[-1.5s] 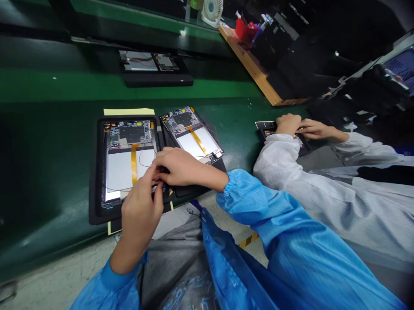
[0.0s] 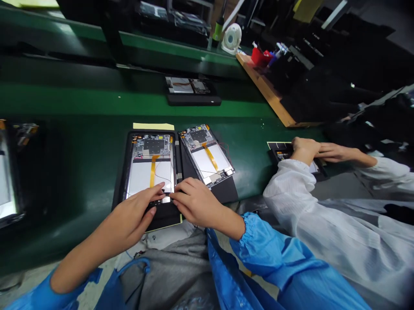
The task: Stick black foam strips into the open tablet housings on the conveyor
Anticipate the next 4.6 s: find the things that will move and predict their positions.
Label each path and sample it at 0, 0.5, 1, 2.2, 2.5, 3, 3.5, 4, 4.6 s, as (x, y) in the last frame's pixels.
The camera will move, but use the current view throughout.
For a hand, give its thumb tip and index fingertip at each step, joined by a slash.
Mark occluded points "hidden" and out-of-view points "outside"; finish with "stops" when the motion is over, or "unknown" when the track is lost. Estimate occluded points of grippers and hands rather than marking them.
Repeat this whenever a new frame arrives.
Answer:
left hand: (152, 208)/(163, 187) (142, 206)/(139, 180) (167, 174)/(172, 177) (167, 164)/(168, 174) (163, 165)/(167, 173) (167, 168)/(169, 177) (165, 169)/(172, 179) (165, 171)/(171, 183) (166, 161)/(170, 170)
right hand: (173, 203)/(169, 199) (158, 212)/(162, 214) (185, 195)/(181, 191) (172, 224)/(168, 202) (172, 223)/(167, 200) (171, 225)/(167, 201) (171, 225)/(168, 201) (172, 223)/(168, 201) (173, 214)/(172, 203)

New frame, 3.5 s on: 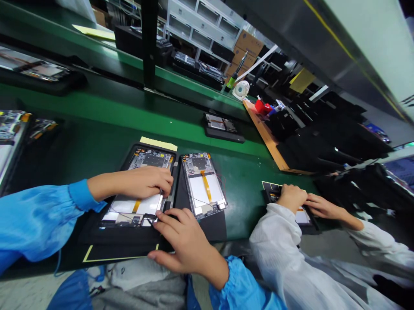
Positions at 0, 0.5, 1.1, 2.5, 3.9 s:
left hand: (159, 189)/(163, 201) (158, 192)/(160, 206) (161, 181)/(162, 191) (162, 177)/(161, 186) (157, 167)/(161, 175)
right hand: (148, 258)/(152, 226) (149, 256)/(152, 227) (155, 244)/(157, 230) (163, 192)/(165, 193) (160, 218)/(163, 203)

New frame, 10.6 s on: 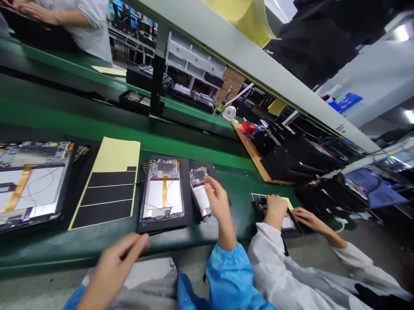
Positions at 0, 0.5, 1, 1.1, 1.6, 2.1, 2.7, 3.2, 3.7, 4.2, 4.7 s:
right hand: (206, 185)/(205, 178) (188, 204)/(190, 191) (179, 215)/(177, 201) (180, 217)/(178, 205) (180, 211)/(179, 214) (181, 213)/(180, 213) (180, 213)/(182, 208) (183, 196)/(177, 197) (133, 164)/(128, 167) (135, 165)/(132, 168) (135, 163)/(132, 167)

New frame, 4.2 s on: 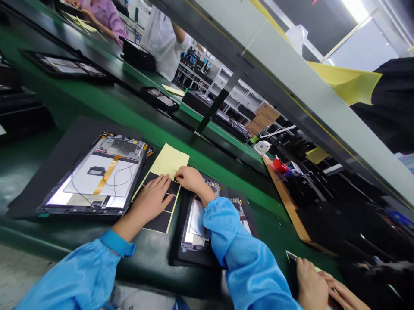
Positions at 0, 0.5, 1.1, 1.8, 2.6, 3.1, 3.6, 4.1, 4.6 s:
small black foam strip: hidden hidden (176, 179) (208, 210) (234, 245) (247, 262) (236, 251) (229, 246) (230, 246)
left hand: (170, 192)/(171, 180) (170, 192)/(171, 179) (169, 192)/(170, 179) (209, 217)/(200, 216) (210, 249)/(208, 232) (215, 241)/(217, 226) (212, 248)/(220, 234) (208, 245)/(208, 226) (210, 245)/(213, 229)
right hand: (178, 178)/(174, 181) (179, 177)/(174, 179) (179, 177)/(176, 178) (206, 207)/(207, 211) (244, 263)/(240, 245) (247, 269)/(236, 252) (224, 275)/(227, 247) (235, 268)/(220, 248) (240, 274)/(227, 253)

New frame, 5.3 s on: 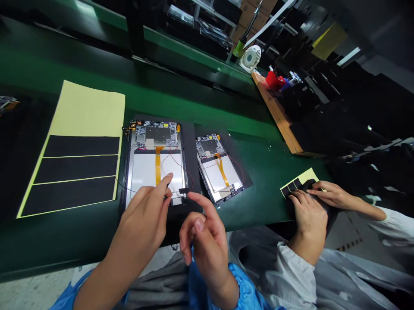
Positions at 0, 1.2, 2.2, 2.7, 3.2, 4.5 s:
small black foam strip: (184, 190) (159, 185) (167, 177) (182, 195) (186, 195) hidden
left hand: (167, 197)/(173, 177) (167, 191)/(164, 187) (170, 191)/(171, 178) (165, 203)/(177, 193) (165, 197)/(184, 195) (164, 198)/(182, 193)
right hand: (197, 216)/(188, 196) (191, 212)/(183, 198) (194, 212)/(183, 199) (193, 213)/(182, 200) (198, 214)/(186, 198) (183, 164)/(184, 168)

